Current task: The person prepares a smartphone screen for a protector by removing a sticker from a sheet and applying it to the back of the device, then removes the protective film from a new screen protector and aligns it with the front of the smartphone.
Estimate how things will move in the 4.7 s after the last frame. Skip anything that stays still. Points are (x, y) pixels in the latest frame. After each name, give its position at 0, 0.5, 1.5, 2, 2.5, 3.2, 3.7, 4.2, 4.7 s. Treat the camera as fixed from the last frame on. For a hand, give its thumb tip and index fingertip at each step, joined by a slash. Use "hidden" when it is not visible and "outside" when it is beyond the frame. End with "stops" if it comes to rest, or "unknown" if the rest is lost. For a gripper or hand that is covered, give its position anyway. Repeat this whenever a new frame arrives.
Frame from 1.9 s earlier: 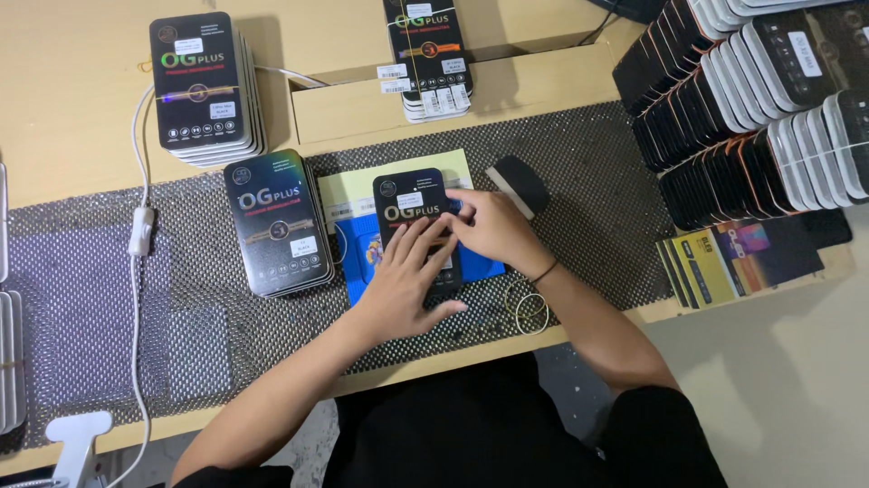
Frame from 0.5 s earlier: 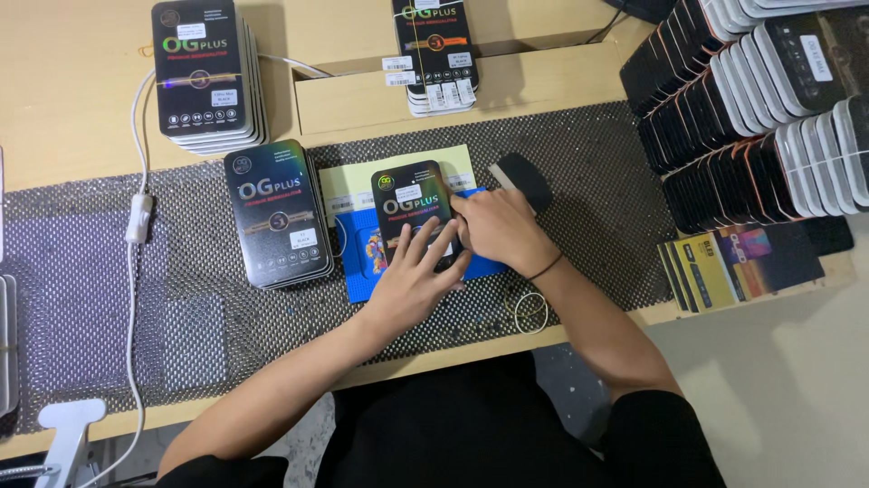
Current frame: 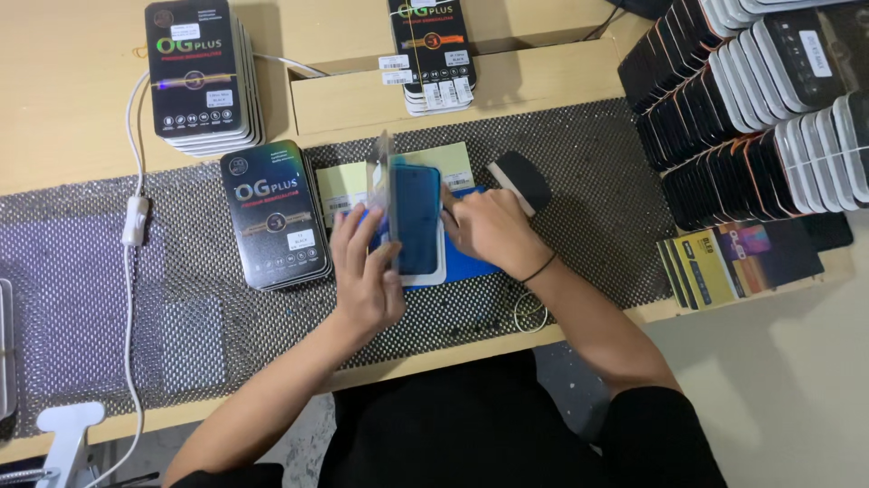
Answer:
OG Plus hinged box with white tray: (407, 220) (403, 212) (383, 212) (382, 212) (370, 214) (373, 208) (382, 208) (386, 211) (383, 216)
translucent blue plastic sheet: (417, 218) (451, 209) (463, 158) (470, 150) (452, 153) stops
left hand: (398, 275)/(404, 248) (449, 293)/(445, 257) (358, 249)/(356, 212) (383, 258)/(392, 225) (429, 275)/(408, 221) (431, 269)/(402, 216) (436, 272)/(410, 218) (438, 273)/(404, 220) (433, 275)/(400, 227)
right hand: (445, 217)/(448, 206) (434, 216)/(448, 196) (453, 185)/(454, 156) (432, 210)/(436, 182) (406, 176)/(404, 151) (395, 157)/(408, 156) (393, 146)/(416, 158) (399, 148)/(419, 157) (417, 157)/(416, 148)

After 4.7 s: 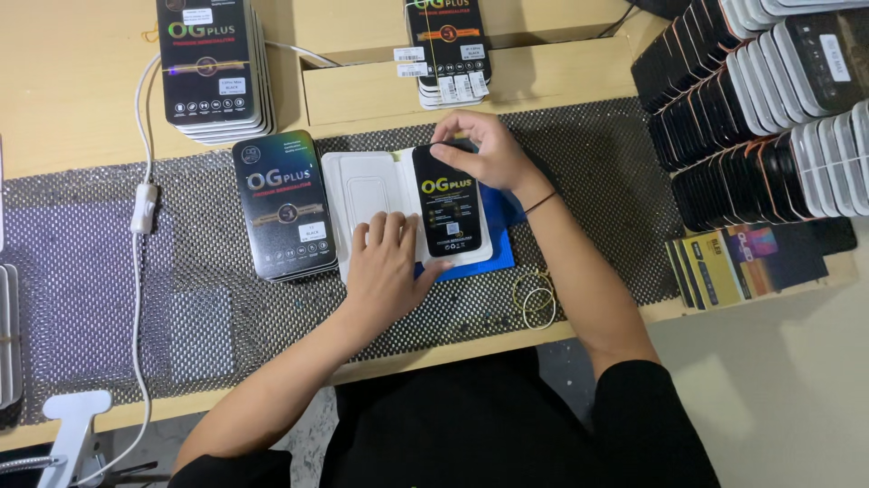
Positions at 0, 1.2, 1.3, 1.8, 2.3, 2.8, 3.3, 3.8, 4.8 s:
OG Plus hinged box with white tray: (403, 206) (431, 190) stops
black smartphone screen: (447, 198) (434, 211) (434, 212) (392, 183) (394, 178) stops
clear OG Plus printed film: (447, 198) (434, 211) (434, 212) (420, 213) (465, 222) stops
left hand: (444, 268)/(412, 219) (449, 271)/(423, 212) (451, 271)/(422, 215) (421, 248)/(371, 188) (416, 248)/(364, 184) (419, 250)/(367, 182) (415, 249)/(359, 178) (417, 247)/(357, 175) (418, 250)/(364, 179)
right hand: (432, 149)/(431, 139) (448, 162)/(446, 154) (446, 176)/(446, 168) (468, 211)/(471, 211) (527, 185)/(527, 184) stops

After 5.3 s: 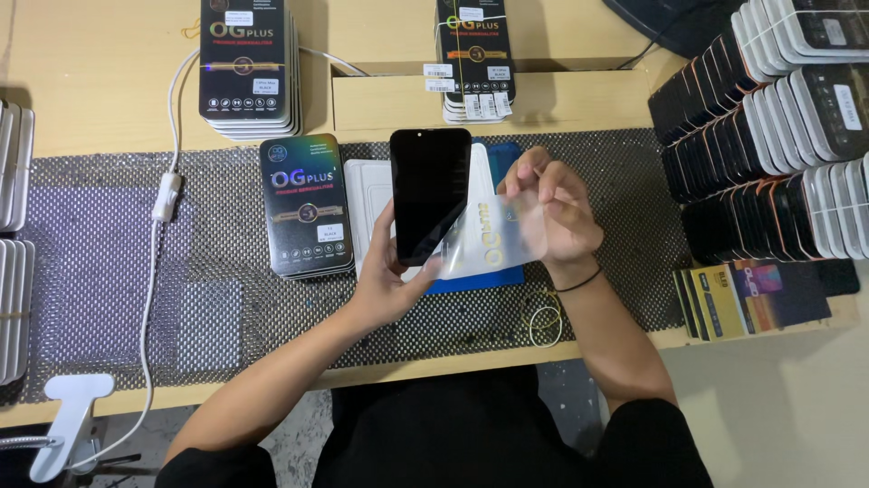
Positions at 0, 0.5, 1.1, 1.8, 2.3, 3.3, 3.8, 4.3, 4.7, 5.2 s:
black smartphone screen: (430, 194) (427, 195) (414, 188) (390, 165) (390, 158) (398, 169) (410, 173) (422, 180) (435, 187) (433, 188)
clear OG Plus printed film: (489, 237) (488, 238) (486, 237) (441, 244) (398, 276) (399, 295) (404, 295) (405, 301) (409, 304) (426, 286)
left hand: (435, 267)/(397, 201) (433, 268)/(396, 204) (432, 262)/(386, 192) (415, 243)/(363, 180) (413, 241)/(366, 172) (418, 244)/(374, 177) (420, 248)/(383, 180) (418, 258)/(393, 192) (413, 258)/(398, 195) (412, 259)/(401, 194)
right hand: (548, 206)/(548, 204) (548, 207)/(547, 206) (544, 212)/(545, 209) (486, 265)/(490, 261) (408, 349)/(395, 343) (397, 366)/(381, 363) (392, 367)/(382, 362) (394, 370)/(383, 367) (405, 377)/(403, 376) (440, 335)/(440, 333)

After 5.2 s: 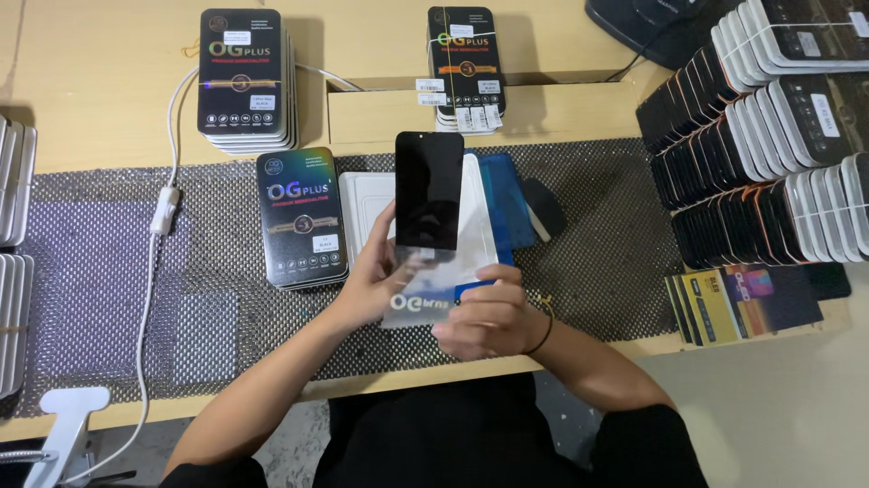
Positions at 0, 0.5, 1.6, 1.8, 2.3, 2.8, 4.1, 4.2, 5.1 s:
black smartphone screen: (428, 195) (451, 214) (459, 228) (462, 228) (463, 228) (462, 227) (391, 171) (390, 171) (410, 178)
clear OG Plus printed film: (421, 290) (470, 253) (465, 232) (468, 231) (466, 228) (463, 226) (390, 263) (392, 266) (399, 272)
left hand: (408, 265)/(397, 201) (424, 277)/(423, 214) (431, 282)/(441, 223) (434, 277)/(447, 218) (423, 262)/(438, 215) (421, 265)/(434, 221) (379, 226)/(362, 183) (384, 229)/(366, 182) (414, 250)/(388, 185)
right hand: (435, 338)/(434, 336) (503, 241)/(507, 243) (513, 192)/(512, 191) (512, 187)/(510, 186) (509, 178)/(508, 177) (504, 174)/(503, 171) (446, 232)/(442, 194) (439, 243)/(434, 198) (425, 255)/(428, 233)

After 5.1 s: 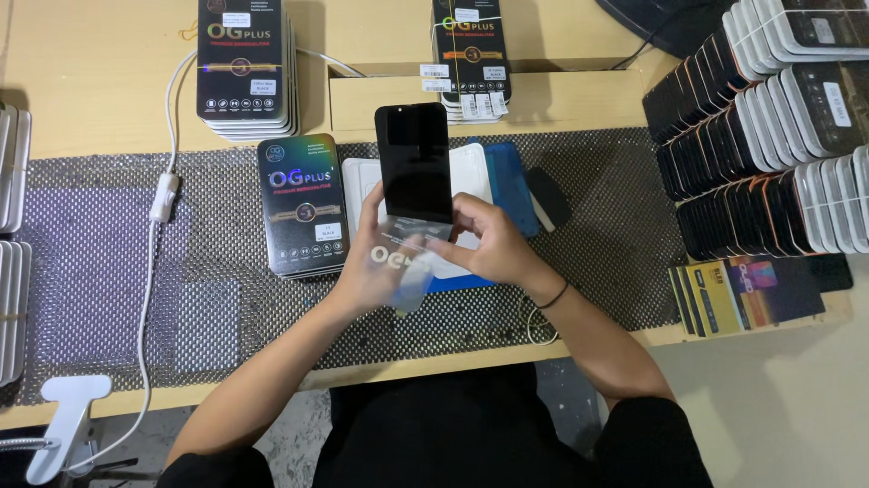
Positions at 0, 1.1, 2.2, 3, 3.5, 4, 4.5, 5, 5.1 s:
black smartphone screen: (415, 167) (392, 165) (396, 169) (399, 174) (384, 175) (388, 178) (408, 180) (412, 189) (412, 190)
clear OG Plus printed film: (403, 262) (398, 252) (403, 258) (429, 277) (466, 260) (471, 256) (477, 249) stops
left hand: (418, 240)/(392, 174) (414, 244)/(369, 174) (412, 239)/(372, 177) (420, 248)/(370, 178) (408, 244)/(351, 171) (410, 254)/(340, 170) (421, 260)/(360, 185) (425, 265)/(366, 191) (427, 266)/(367, 189)
right hand: (430, 245)/(433, 223) (431, 276)/(436, 280) (415, 293)/(408, 309) (450, 309)/(455, 307) (540, 252)/(544, 250) (550, 237)/(545, 236) (559, 224)/(553, 226) stops

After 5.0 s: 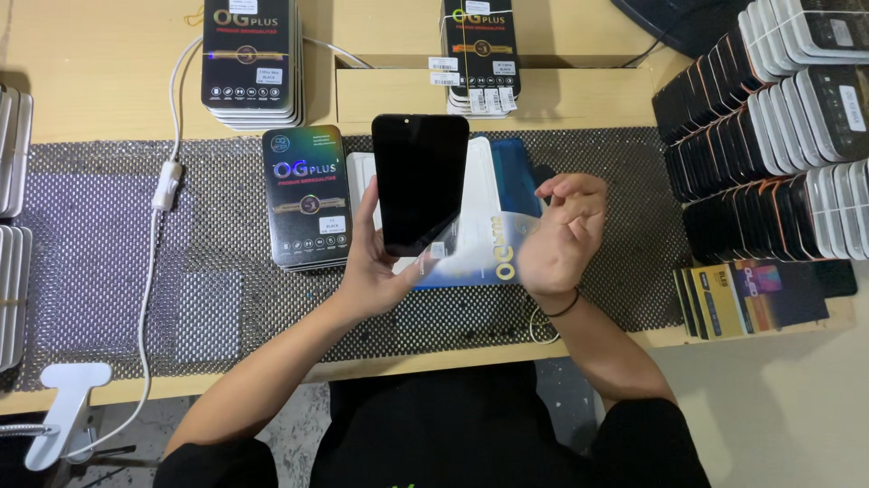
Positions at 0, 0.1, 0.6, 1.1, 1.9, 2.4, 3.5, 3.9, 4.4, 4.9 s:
black smartphone screen: (420, 183) (420, 184) (428, 190) (414, 176) (422, 180) (421, 179) (418, 176) (417, 176) (410, 172) (407, 169)
left hand: (430, 260)/(374, 184) (432, 261)/(375, 182) (427, 255)/(380, 193) (424, 256)/(368, 181) (425, 262)/(374, 187) (425, 260)/(373, 186) (426, 258)/(370, 179) (427, 257)/(369, 176) (425, 251)/(365, 172) (425, 248)/(360, 167)

